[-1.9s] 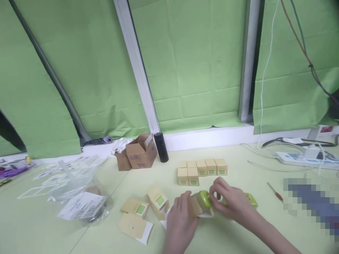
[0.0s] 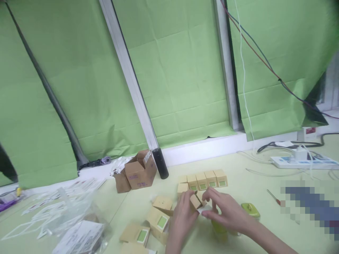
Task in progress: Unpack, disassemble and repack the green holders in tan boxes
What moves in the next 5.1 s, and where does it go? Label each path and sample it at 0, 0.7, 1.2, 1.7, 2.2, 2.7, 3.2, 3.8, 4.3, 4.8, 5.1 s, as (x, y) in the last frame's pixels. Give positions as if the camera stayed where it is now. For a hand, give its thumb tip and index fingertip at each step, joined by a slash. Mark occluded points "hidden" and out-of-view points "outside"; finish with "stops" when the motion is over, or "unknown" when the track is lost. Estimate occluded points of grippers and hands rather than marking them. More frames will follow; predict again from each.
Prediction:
tan box with green label: (197, 202) (176, 205) (177, 202) (164, 206) (164, 206) (164, 206) (164, 206) (164, 206) (164, 206) hidden hidden
tan box with green label: (182, 189) (182, 189) (182, 189) (184, 191) (201, 198) (208, 215) (195, 200) (196, 195) (190, 193) (167, 186) (153, 208)
green holder: hidden hidden hidden hidden hidden (209, 207) (226, 185) (231, 200) stops
left hand: (196, 208)/(195, 194) (177, 204)/(176, 200) (179, 201)/(182, 197) (161, 189)/(144, 190) (199, 210)/(197, 191) (201, 223)/(208, 207) (199, 210)/(189, 195) (192, 192)/(196, 192) (185, 188)/(190, 189) (169, 183)/(154, 185) (182, 187)/(170, 176)
right hand: (205, 205)/(202, 203) (217, 197)/(216, 204) (194, 208)/(185, 206) (181, 189)/(180, 182) (209, 204)/(210, 203) (219, 209)/(215, 209) (231, 183)/(228, 187) (209, 200)/(200, 199) (202, 194)/(192, 194) (211, 174)/(208, 168) (223, 179)/(221, 172)

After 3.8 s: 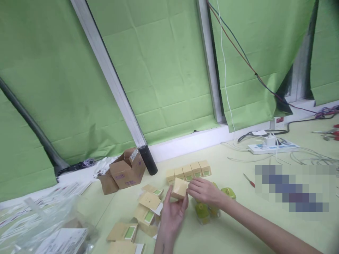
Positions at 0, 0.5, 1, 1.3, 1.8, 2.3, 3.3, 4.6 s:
tan box with green label: (180, 189) (173, 187) (152, 184) (136, 208) stops
tan box with green label: (205, 169) (205, 169) (203, 169) (204, 168) (197, 203) (195, 212) (166, 191) (154, 194)
tan box with green label: (196, 170) (196, 170) (196, 170) (196, 170) (196, 170) (196, 170) (196, 170) (204, 216)
green holder: hidden hidden hidden hidden hidden (199, 202) (224, 186) (224, 186)
left hand: (176, 186)/(181, 186) (170, 183)/(175, 183) (155, 180)/(139, 184) (167, 183)/(155, 174) (190, 218)/(194, 194) (189, 225)/(191, 204) (164, 186)/(169, 186) (195, 225)/(199, 207)
right hand: (192, 192)/(183, 192) (185, 187)/(176, 188) (195, 167)/(193, 161) (206, 171)/(204, 164) (207, 205)/(206, 206) (207, 196)/(207, 199) (187, 188)/(179, 190) (215, 220)/(209, 216)

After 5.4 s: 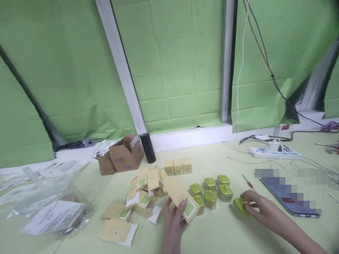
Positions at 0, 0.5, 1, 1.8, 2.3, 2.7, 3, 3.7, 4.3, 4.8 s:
tan box with green label: (181, 198) (174, 194) (141, 172) (126, 191) stops
tan box with green label: (187, 166) (187, 166) (187, 166) (194, 177) (187, 199) (174, 202) (173, 196) (158, 181) (148, 171) (148, 171)
tan box with green label: (178, 167) (178, 167) (178, 167) (178, 167) (178, 167) (178, 167) (178, 167) (178, 167) (195, 184) (202, 209)
green holder: (241, 207) (243, 216) stops
green holder: hidden hidden hidden hidden hidden (196, 171) (203, 176) stops
left hand: (184, 199)/(173, 194) (174, 189)/(176, 183) (148, 166)/(135, 168) (190, 187)/(192, 167) (182, 212)/(190, 198) (176, 204)/(166, 193) (172, 196)/(170, 192) unknown
right hand: (244, 201)/(243, 204) (193, 198)/(181, 198) (174, 166)/(172, 160) (199, 180)/(192, 173) (192, 197)/(190, 201) (196, 168)/(196, 166) (199, 177)/(193, 169) (171, 164)/(169, 158) (201, 187)/(196, 178) (204, 205)/(201, 205)

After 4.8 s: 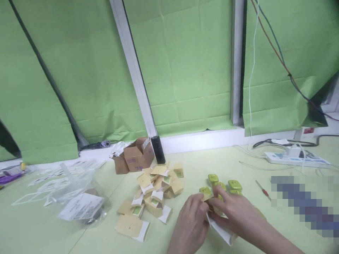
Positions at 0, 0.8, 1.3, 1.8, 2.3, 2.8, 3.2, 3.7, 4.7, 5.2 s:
tan box with green label: (212, 212) (183, 205) (200, 171) (188, 182) (186, 191) (156, 177) (139, 170) hidden hidden hidden
tan box with green label: (179, 170) (179, 170) (179, 170) (179, 170) (179, 170) (178, 169) (177, 169) (204, 190) (162, 221) (191, 186)
clear plastic cover: hidden hidden hidden (222, 172) (222, 178) stops
left hand: (200, 223)/(210, 210) (185, 209)/(177, 198) (196, 170)/(208, 169) (187, 184)/(185, 175) (179, 188)/(185, 184) (157, 177)/(164, 175) (143, 166)/(128, 170) (205, 203)/(205, 180) (159, 219)/(155, 214) (185, 178)/(191, 178)
right hand: (214, 208)/(210, 208) (194, 178)/(193, 174) (206, 166)/(195, 174) (217, 166)/(216, 163) (202, 197)/(189, 198) (177, 177)/(174, 179) (175, 167)/(174, 163) (211, 196)/(204, 189) (199, 206)/(197, 211) (216, 189)/(210, 189)

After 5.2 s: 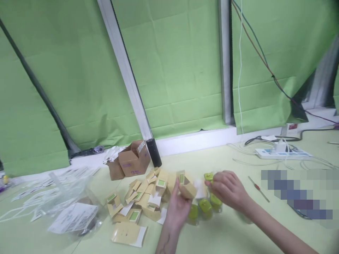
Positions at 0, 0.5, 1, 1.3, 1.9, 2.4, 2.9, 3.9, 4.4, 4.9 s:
tan box with green label: (187, 186) (181, 164) stops
green holder: (206, 209) (206, 209) (206, 209) (206, 209) (206, 209) (206, 209) (205, 200) (203, 185) (211, 192) (220, 200)
green holder: (202, 194) (202, 194) (202, 194) (202, 194) (198, 189) (203, 175) hidden hidden hidden hidden
green holder: (192, 187) (192, 187) (191, 182) (195, 175) hidden hidden (198, 179) hidden hidden hidden
green holder: (193, 213) (193, 213) (193, 213) (193, 213) (193, 213) (193, 213) (192, 202) hidden hidden hidden
left hand: (181, 178)/(187, 178) (180, 157)/(177, 156) (194, 191)/(193, 177) (196, 186)/(190, 173) (202, 198)/(198, 187) (196, 202)/(189, 187) (201, 212)/(196, 197) (204, 212)/(197, 195) (225, 209)/(215, 195) (221, 218)/(211, 200)
right hand: (211, 187)/(205, 188) (215, 177)/(210, 175) (190, 180)/(189, 176) (197, 175)/(197, 171) (197, 184)/(200, 185) (204, 170)/(205, 167) (195, 200)/(194, 198) (204, 179)/(205, 184) (220, 194)/(217, 189) (219, 197)/(219, 201)

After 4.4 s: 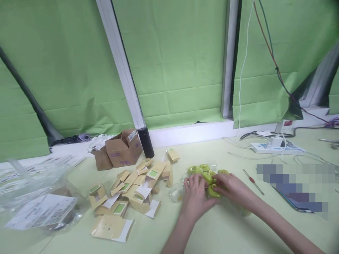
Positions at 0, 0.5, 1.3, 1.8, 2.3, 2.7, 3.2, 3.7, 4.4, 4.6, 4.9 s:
green holder: (214, 190) (207, 196) (229, 206) (237, 211) stops
green holder: (227, 187) (227, 187) (227, 187) (227, 187) (227, 187) (227, 187) (227, 187) (229, 184) (238, 185) (241, 186) (241, 186)
green holder: (205, 185) (215, 194) stops
green holder: (213, 178) (213, 178) (213, 178) (216, 163) (214, 168) hidden hidden hidden hidden hidden hidden
green holder: (225, 175) (225, 175) (225, 175) (225, 175) (225, 175) (225, 169) (229, 164) (225, 165) (218, 168) stops
green holder: (246, 201) (246, 201) (246, 201) (246, 201) (246, 201) (246, 201) (246, 201) (246, 201) (248, 197) (257, 178) (261, 192)
green holder: (204, 170) (204, 170) hidden hidden (208, 158) (224, 157) stops
left hand: (219, 203)/(210, 189) (215, 212)/(205, 193) (221, 181)/(211, 175) (211, 177)/(204, 168) (202, 168)/(199, 164) (229, 177)/(223, 168) (231, 179)/(225, 169) (236, 199)/(227, 183) (261, 215)/(244, 195) (262, 214)/(243, 191) (216, 190)/(212, 181)
right hand: (215, 187)/(212, 182) (214, 190)/(214, 194) (231, 188)/(226, 192) (214, 160)/(213, 157) (206, 158)/(205, 154) (224, 169)/(223, 167) (234, 162)/(231, 164) (228, 180)/(233, 185) (249, 188)/(252, 194) (260, 176)/(261, 179) (255, 194)/(251, 186)

